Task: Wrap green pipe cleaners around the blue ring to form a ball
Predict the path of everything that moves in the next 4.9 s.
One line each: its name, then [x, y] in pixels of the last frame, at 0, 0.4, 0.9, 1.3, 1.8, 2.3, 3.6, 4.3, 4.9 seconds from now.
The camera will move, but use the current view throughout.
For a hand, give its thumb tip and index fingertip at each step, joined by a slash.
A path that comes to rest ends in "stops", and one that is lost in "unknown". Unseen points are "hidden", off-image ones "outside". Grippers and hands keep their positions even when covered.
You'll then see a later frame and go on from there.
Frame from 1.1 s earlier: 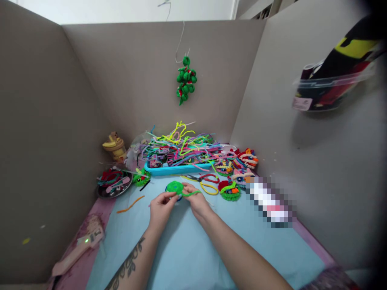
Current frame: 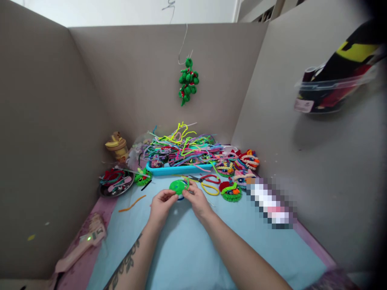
right hand: [183, 191]/[181, 191] [186, 188]/[188, 188] [187, 188]/[190, 185] [188, 186]/[191, 184] [183, 190]/[186, 189] [183, 190]/[186, 189] [187, 191]/[183, 190] [179, 197]/[179, 194] [181, 194]/[184, 188]

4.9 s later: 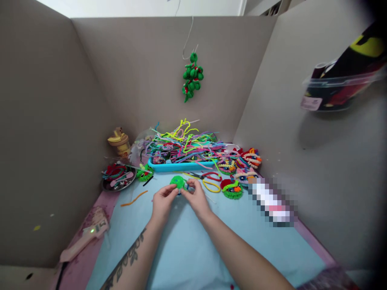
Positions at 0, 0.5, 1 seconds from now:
right hand: [182, 190]/[186, 184] [178, 194]/[180, 195] [185, 186]/[187, 187]

